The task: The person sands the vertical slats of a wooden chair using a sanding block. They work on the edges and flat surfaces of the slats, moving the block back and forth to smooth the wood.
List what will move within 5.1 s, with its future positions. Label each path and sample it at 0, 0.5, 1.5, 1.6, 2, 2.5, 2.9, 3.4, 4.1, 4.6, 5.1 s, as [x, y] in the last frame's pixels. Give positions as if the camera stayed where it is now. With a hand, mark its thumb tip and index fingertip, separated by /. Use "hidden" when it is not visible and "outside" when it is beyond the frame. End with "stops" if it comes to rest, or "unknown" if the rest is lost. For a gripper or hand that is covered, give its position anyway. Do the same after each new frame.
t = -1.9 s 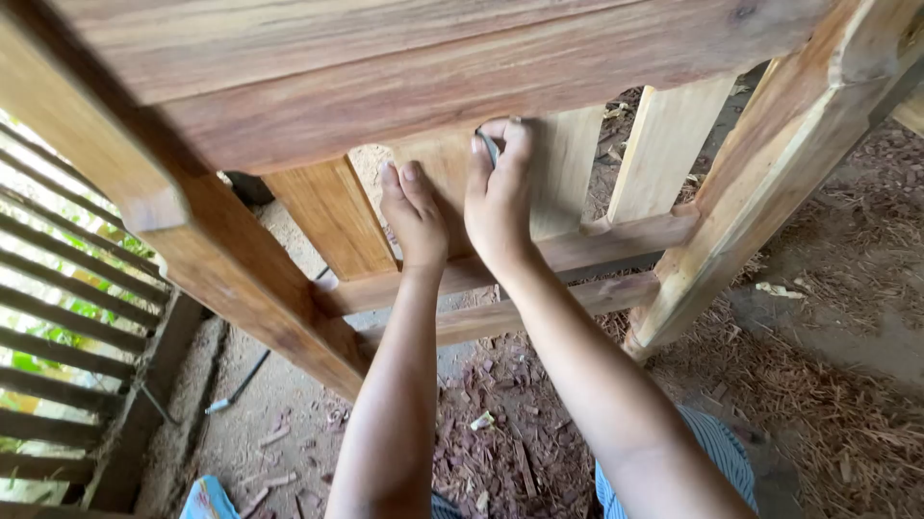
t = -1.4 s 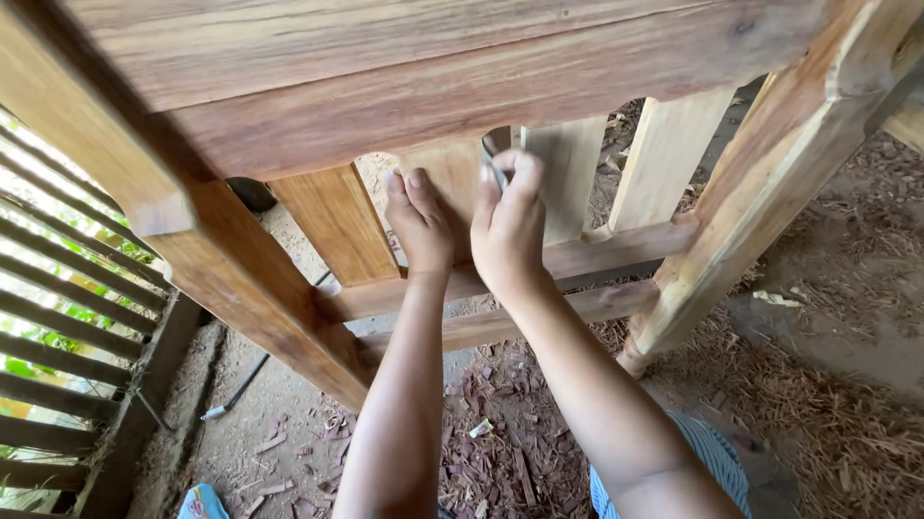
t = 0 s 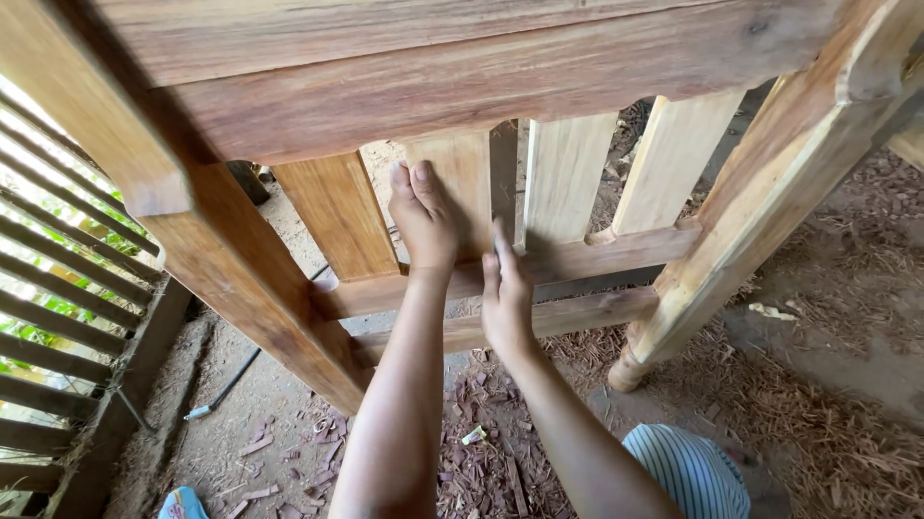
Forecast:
blue-grey sanding block: [498, 236] [490, 253] [497, 229] [497, 242] [497, 247] [549, 253] [543, 322] [498, 319] [498, 219] [498, 214] [507, 228]
right hand: [487, 258]/[497, 223] [473, 268]/[509, 228] [489, 239]/[503, 198] [491, 260]/[504, 220] [501, 254]/[512, 208] [555, 266]/[559, 228] [544, 314]/[535, 260] [501, 306]/[508, 241] [491, 232]/[498, 197] [494, 227]/[498, 196] [498, 234]/[502, 210]

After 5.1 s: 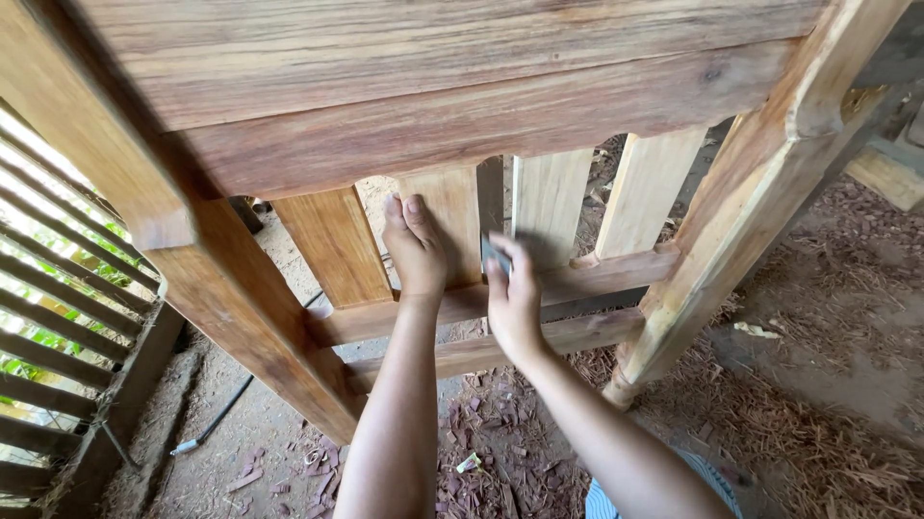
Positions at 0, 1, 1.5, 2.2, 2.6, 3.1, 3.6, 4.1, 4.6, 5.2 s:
blue-grey sanding block: [495, 255] [631, 310] [691, 349] [688, 364] [685, 370] [686, 359] [666, 338] [616, 259] [597, 231] [619, 179]
left hand: [409, 197]/[425, 210] [407, 190]/[424, 197] [400, 193]/[420, 198] [606, 237]/[618, 211] [603, 243]/[601, 201] [472, 218]/[404, 210] [439, 186]/[408, 194] [448, 178]/[427, 185] [442, 146]/[424, 167] [447, 149]/[435, 160]
right hand: [487, 261]/[490, 238] [645, 318]/[647, 293] [709, 357]/[708, 329] [705, 374]/[711, 340] [706, 377]/[708, 344] [703, 374]/[693, 342] [673, 355]/[674, 320] [616, 278]/[626, 242] [589, 220]/[584, 198] [609, 182]/[605, 173]

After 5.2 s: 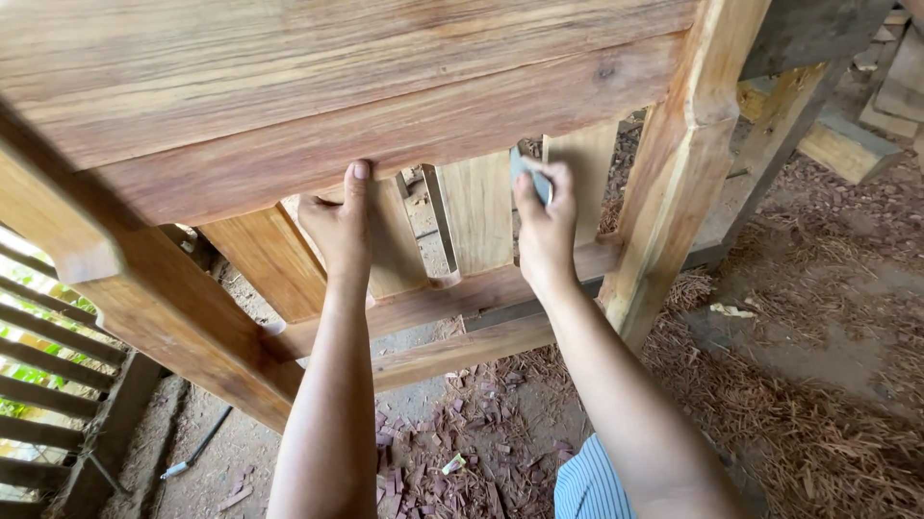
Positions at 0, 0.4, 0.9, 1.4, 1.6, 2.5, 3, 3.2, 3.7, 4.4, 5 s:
blue-grey sanding block: [530, 176] [529, 171] [533, 192] [537, 162] [521, 213] [521, 267] [525, 261] [540, 181] [543, 179] [525, 249] [526, 235]
left hand: [359, 162]/[355, 172] [359, 167]/[356, 179] [363, 171]/[354, 187] [356, 171]/[347, 180] [363, 176]/[350, 207] [356, 170]/[346, 187] [354, 174]/[342, 181] [364, 175]/[350, 187] [363, 174]/[350, 185] [356, 174]/[344, 178] [363, 172]/[351, 192]
right hand: [519, 180]/[519, 171] [516, 174]/[529, 174] [521, 185]/[534, 184] [524, 159]/[518, 173] [534, 200]/[513, 174] [521, 264]/[515, 237] [515, 256]/[522, 243] [528, 182]/[539, 171] [535, 177]/[546, 166] [526, 241]/[535, 235] [522, 238]/[528, 197]

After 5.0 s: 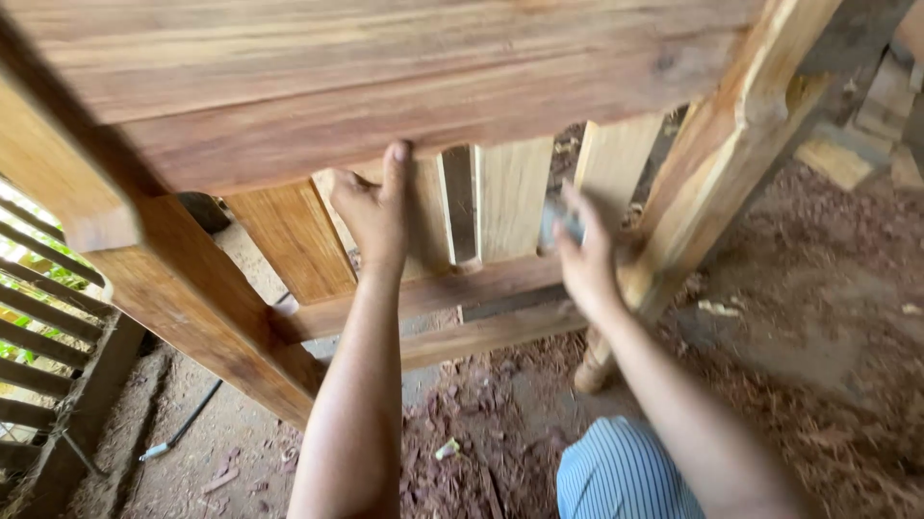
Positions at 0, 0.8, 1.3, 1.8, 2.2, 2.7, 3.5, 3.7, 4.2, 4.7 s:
blue-grey sanding block: [559, 223] [574, 167] [563, 164] [561, 191] [567, 187] [575, 151] [571, 150] [554, 224] [560, 217] [559, 242]
left hand: [403, 147]/[386, 169] [410, 147]/[390, 173] [402, 148]/[388, 170] [401, 148]/[381, 179] [393, 147]/[374, 183] [403, 145]/[380, 149] [400, 135]/[373, 140] [399, 134]/[375, 142] [399, 138]/[377, 145] [396, 143]/[381, 154]
right hand: [554, 226]/[562, 185] [562, 166]/[582, 131] [555, 183]/[557, 143] [553, 206]/[565, 146] [556, 187]/[579, 145] [561, 151]/[579, 120] [564, 153]/[569, 138] [550, 237]/[552, 210] [549, 229]/[554, 187] [569, 259]/[552, 221]

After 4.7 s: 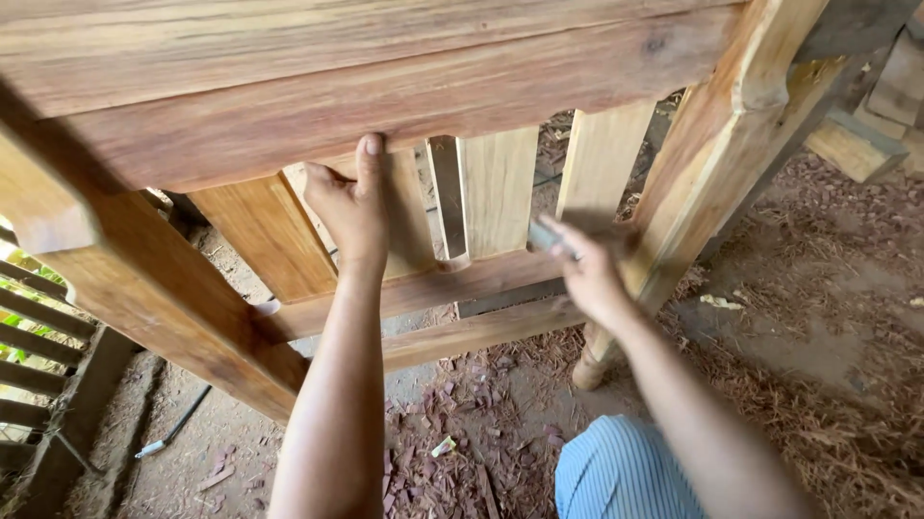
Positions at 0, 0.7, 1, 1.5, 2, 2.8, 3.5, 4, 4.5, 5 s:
blue-grey sanding block: [549, 239] [588, 140] [549, 200] [539, 190] [553, 218] [556, 169] [566, 137] [579, 125] [579, 131] [574, 132]
left hand: [370, 136]/[356, 148] [377, 137]/[352, 181] [374, 139]/[357, 166] [368, 137]/[353, 152] [379, 139]/[357, 177] [377, 134]/[353, 175] [377, 135]/[355, 174] [375, 136]/[353, 173] [370, 134]/[354, 165] [374, 132]/[350, 174]
right hand: [558, 257]/[541, 217] [596, 191]/[556, 157] [573, 251]/[566, 218] [557, 234]/[585, 243] [572, 252]/[552, 222] [558, 208]/[547, 161] [565, 214]/[552, 175] [573, 167]/[586, 145] [590, 169]/[578, 138] [574, 150]/[583, 137]

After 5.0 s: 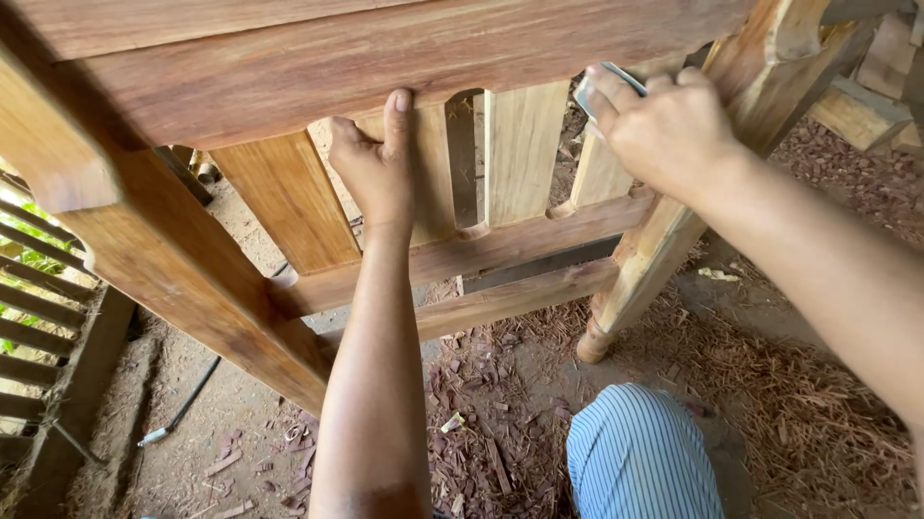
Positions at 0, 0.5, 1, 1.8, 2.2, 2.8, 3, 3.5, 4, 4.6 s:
blue-grey sanding block: [606, 89] [601, 100] [598, 96] [592, 104] [600, 107] [605, 97] [582, 191] [571, 200] [567, 206] [565, 206]
left hand: [401, 94]/[375, 140] [404, 98]/[381, 140] [403, 98]/[381, 141] [397, 99]/[383, 118] [403, 97]/[380, 139] [403, 98]/[381, 145] [404, 96]/[381, 140] [401, 96]/[386, 126] [406, 103]/[386, 145] [409, 93]/[388, 98]
right hand: [607, 108]/[614, 95] [615, 119]/[609, 109] [606, 104]/[607, 93] [611, 124]/[611, 115] [613, 109]/[624, 119] [623, 108]/[620, 101] [602, 195]/[591, 179] [582, 212]/[575, 203] [576, 225]/[572, 205] [564, 229]/[573, 194]

